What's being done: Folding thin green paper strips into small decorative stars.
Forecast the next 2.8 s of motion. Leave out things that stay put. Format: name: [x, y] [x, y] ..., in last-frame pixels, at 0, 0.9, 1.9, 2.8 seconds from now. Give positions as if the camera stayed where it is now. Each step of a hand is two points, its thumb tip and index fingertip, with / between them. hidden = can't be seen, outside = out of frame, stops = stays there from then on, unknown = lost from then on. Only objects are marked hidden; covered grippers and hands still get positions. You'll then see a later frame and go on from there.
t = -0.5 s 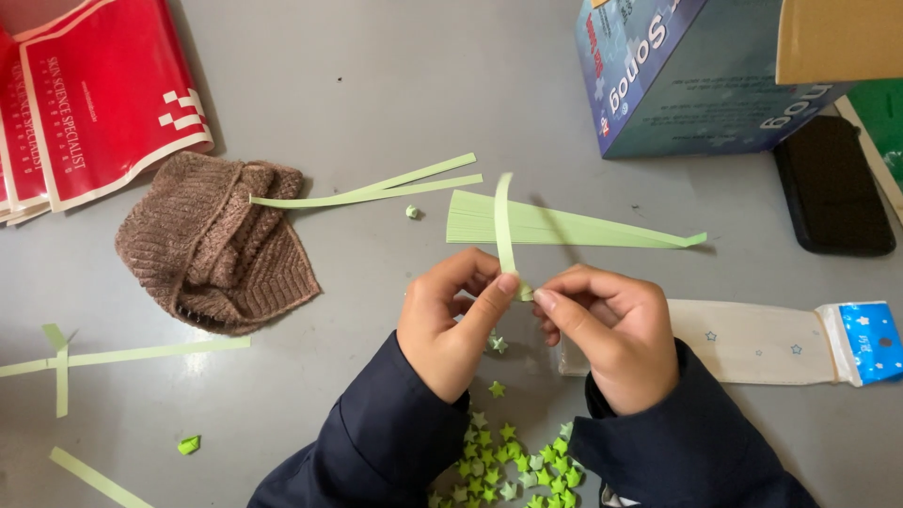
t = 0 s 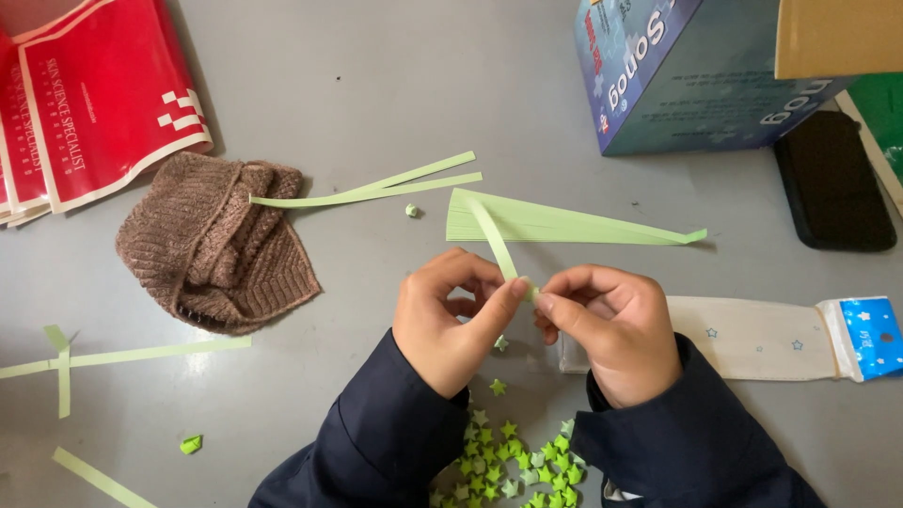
light green paper strip with a folded knot: [502, 255] [532, 257] [564, 265] [584, 245]
left hand: [522, 284]/[507, 298] [526, 276]/[525, 283] [531, 309]/[526, 311] [531, 316]/[527, 315]
right hand: [540, 297]/[545, 300] [551, 295]/[552, 292] [545, 286]/[547, 297] [539, 287]/[546, 282]

